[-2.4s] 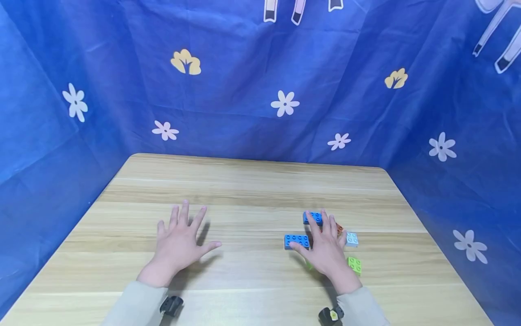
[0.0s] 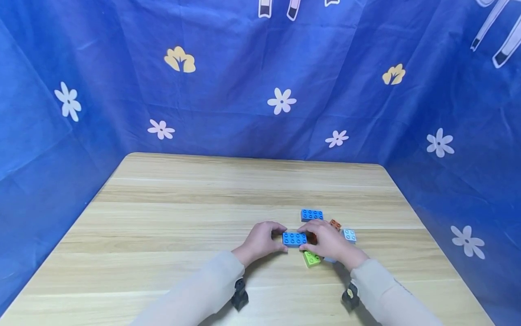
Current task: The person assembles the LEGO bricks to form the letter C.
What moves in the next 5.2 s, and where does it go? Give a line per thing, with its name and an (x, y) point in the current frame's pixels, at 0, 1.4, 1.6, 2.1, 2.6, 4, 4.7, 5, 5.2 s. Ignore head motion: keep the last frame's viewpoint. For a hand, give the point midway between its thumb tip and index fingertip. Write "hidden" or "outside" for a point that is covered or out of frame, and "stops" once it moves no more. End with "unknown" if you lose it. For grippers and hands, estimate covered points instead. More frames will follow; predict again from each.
long blue brick: (295, 239) (268, 239) (263, 240) (253, 245) stops
left hand: (274, 241) (246, 240) (240, 242) (231, 246) stops
right hand: (285, 241) (259, 241) (253, 242) (245, 247) (244, 248) (281, 242) (294, 257) stops

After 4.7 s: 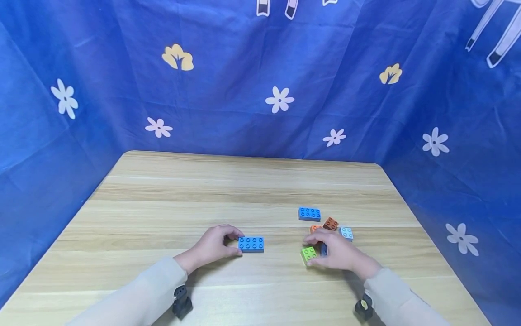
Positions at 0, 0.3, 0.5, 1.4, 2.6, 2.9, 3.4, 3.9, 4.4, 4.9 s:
lime green square brick: (309, 255) (309, 255) (308, 255) (286, 242) (246, 239) (242, 239) (238, 239) stops
right hand: (292, 254) (293, 258) (293, 258) (271, 245) (230, 242) (226, 242) stops

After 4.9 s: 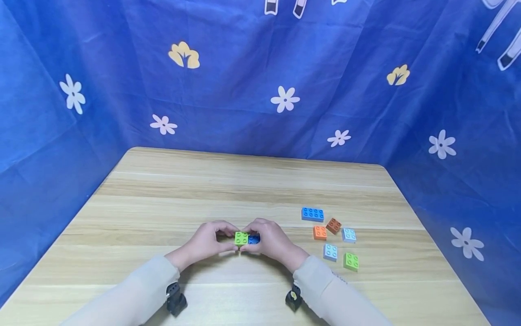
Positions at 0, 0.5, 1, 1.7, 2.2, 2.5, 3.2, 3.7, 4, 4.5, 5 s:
lime green square brick: (351, 262) (351, 262) (351, 262) (351, 262) (351, 262) (351, 262) (351, 262) (351, 262) (352, 260) (347, 248) (313, 238)
right hand: (227, 243) (226, 243) (237, 238) (268, 239) (286, 240) (298, 243) (325, 252) (336, 261) (338, 263) (332, 250) (298, 241)

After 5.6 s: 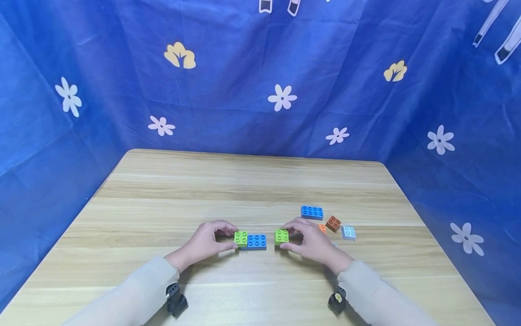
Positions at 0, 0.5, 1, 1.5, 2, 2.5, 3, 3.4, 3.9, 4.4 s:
lime green square brick: (282, 236) (268, 236) stops
light blue square brick: (330, 248) (330, 248) (330, 248) (330, 248) (330, 248) (330, 248) (330, 248) (330, 248) (329, 248) (313, 240)
right hand: (267, 239) (253, 239) (252, 240) (252, 241) (258, 239) (285, 238) (311, 244) (319, 250) (318, 252) (301, 244)

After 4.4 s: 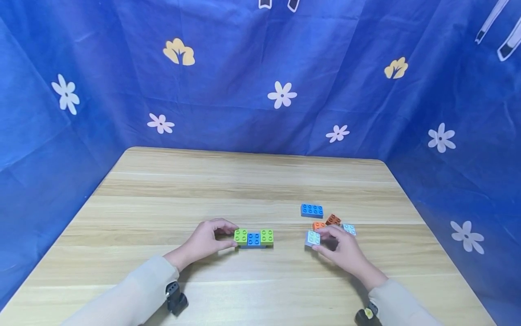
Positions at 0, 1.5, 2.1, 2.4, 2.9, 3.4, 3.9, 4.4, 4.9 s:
light blue square brick: (313, 238) (241, 231) stops
right hand: (301, 242) (228, 233) (227, 235) (227, 235) (227, 236) (227, 237) (230, 234) (260, 231) (298, 228)

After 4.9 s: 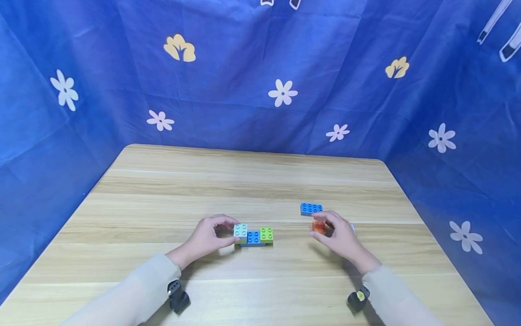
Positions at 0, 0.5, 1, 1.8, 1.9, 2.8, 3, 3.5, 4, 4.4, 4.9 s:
light blue square brick: (353, 227) (353, 227) (353, 227) (348, 226) (347, 223) (302, 219) (292, 220) (263, 220) (243, 224) (239, 226) (239, 228)
right hand: (298, 227) (323, 225) (332, 229) (335, 228) (334, 225) (286, 222) (275, 222) (247, 221) (227, 227) (224, 230) (224, 232)

